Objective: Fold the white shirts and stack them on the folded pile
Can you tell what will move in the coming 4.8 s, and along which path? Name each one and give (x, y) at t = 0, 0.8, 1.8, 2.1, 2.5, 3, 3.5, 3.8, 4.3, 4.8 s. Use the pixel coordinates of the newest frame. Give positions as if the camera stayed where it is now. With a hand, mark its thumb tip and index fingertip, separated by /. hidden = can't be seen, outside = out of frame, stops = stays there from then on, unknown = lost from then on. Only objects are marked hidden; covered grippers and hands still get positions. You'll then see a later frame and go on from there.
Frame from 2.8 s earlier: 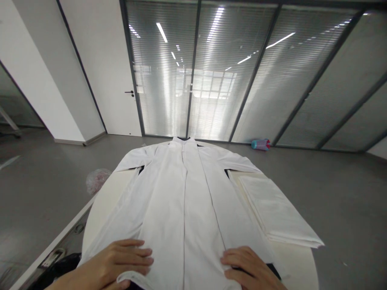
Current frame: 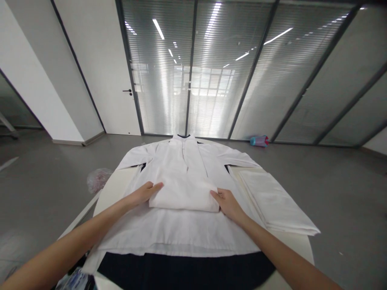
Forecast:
left hand: (163, 184)/(156, 193) (163, 192)/(156, 200) (155, 195)/(152, 181) (172, 183)/(175, 177) (177, 195)/(179, 181) (160, 179)/(159, 176) (160, 176)/(160, 174) (160, 177)/(159, 172) (155, 187)/(154, 183) (155, 204)/(156, 198)
right hand: (211, 191)/(211, 200) (214, 194)/(219, 179) (217, 201)/(213, 195) (195, 189)/(193, 181) (190, 199)/(191, 184) (211, 184)/(213, 187) (212, 181)/(213, 184) (210, 181)/(212, 183) (216, 202)/(216, 192) (216, 202)/(213, 198)

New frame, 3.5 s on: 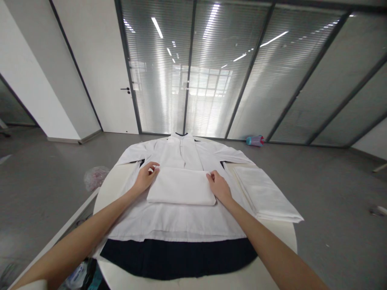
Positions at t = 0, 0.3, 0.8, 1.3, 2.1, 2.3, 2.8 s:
left hand: (159, 170)/(159, 168) (159, 171)/(158, 166) (154, 180)/(154, 177) (154, 194)/(156, 190) (155, 192)/(156, 189) (156, 193)/(156, 190) (182, 192)/(185, 179)
right hand: (208, 175)/(209, 179) (206, 175)/(209, 178) (212, 194)/(212, 186) (211, 193)/(209, 190) (212, 191)/(207, 192) (207, 188)/(203, 183) (184, 196)/(186, 180)

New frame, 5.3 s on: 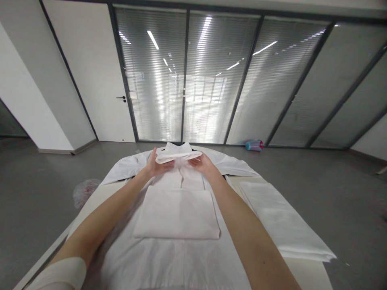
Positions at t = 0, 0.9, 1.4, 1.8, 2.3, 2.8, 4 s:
left hand: (157, 147)/(170, 154) (168, 158)/(171, 159) (164, 155)/(171, 157) (167, 160)/(168, 161) (171, 176)/(170, 167) (166, 177)/(159, 173) (166, 167)/(164, 161)
right hand: (195, 152)/(194, 153) (193, 154)/(193, 156) (193, 155)/(192, 156) (193, 163)/(194, 165) (195, 177)/(197, 179) (191, 171)/(192, 164) (195, 170)/(194, 163)

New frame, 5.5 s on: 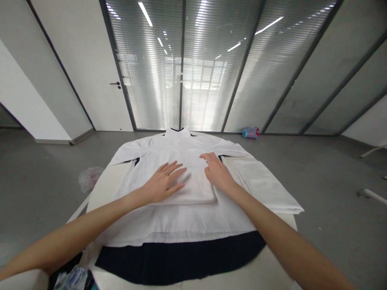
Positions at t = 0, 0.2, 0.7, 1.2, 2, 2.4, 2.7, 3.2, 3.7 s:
white shirt, partly folded: (189, 180) (190, 185) (192, 186) (190, 186) (180, 187) (186, 182) (241, 171) (269, 181) (274, 183)
left hand: (182, 187)/(186, 173) (187, 193)/(192, 176) (186, 193)/(192, 176) (187, 195)/(192, 178) (159, 179)/(153, 175) (162, 171)/(158, 152) (210, 159)/(209, 142) (250, 157)/(244, 155) (260, 162)/(259, 159)
right hand: (210, 171)/(199, 162) (209, 176)/(200, 170) (204, 174)/(197, 172) (206, 167)/(197, 169) (195, 175)/(201, 170) (211, 175)/(209, 166) (268, 172)/(267, 170) (290, 200)/(292, 199) (271, 168)/(266, 163)

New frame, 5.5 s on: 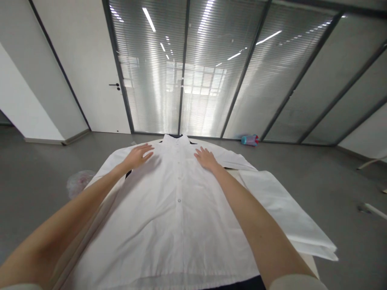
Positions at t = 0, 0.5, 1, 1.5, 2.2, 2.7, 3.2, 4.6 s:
left hand: (152, 153)/(153, 148) (148, 162)/(143, 153) (143, 163)/(140, 154) (218, 260)/(227, 225) (218, 282)/(232, 235) outside/(234, 253) outside (90, 269)/(103, 259)
right hand: (195, 154)/(196, 149) (206, 155)/(213, 152) (219, 157)/(226, 155) (198, 152)/(199, 148) (185, 150)/(188, 146) (197, 189)/(195, 174) (224, 269)/(209, 228) (257, 271)/(250, 266)

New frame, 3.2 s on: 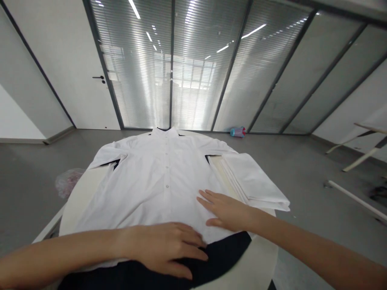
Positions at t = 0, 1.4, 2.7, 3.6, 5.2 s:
left hand: (192, 284)/(214, 265) (97, 230)/(107, 224) (150, 247)/(149, 256) (160, 165)/(160, 169) (161, 162)/(160, 164)
right hand: (208, 226)/(197, 199) (231, 222)/(227, 221) (183, 243)/(188, 246) (229, 151)/(226, 148) (202, 141)/(207, 143)

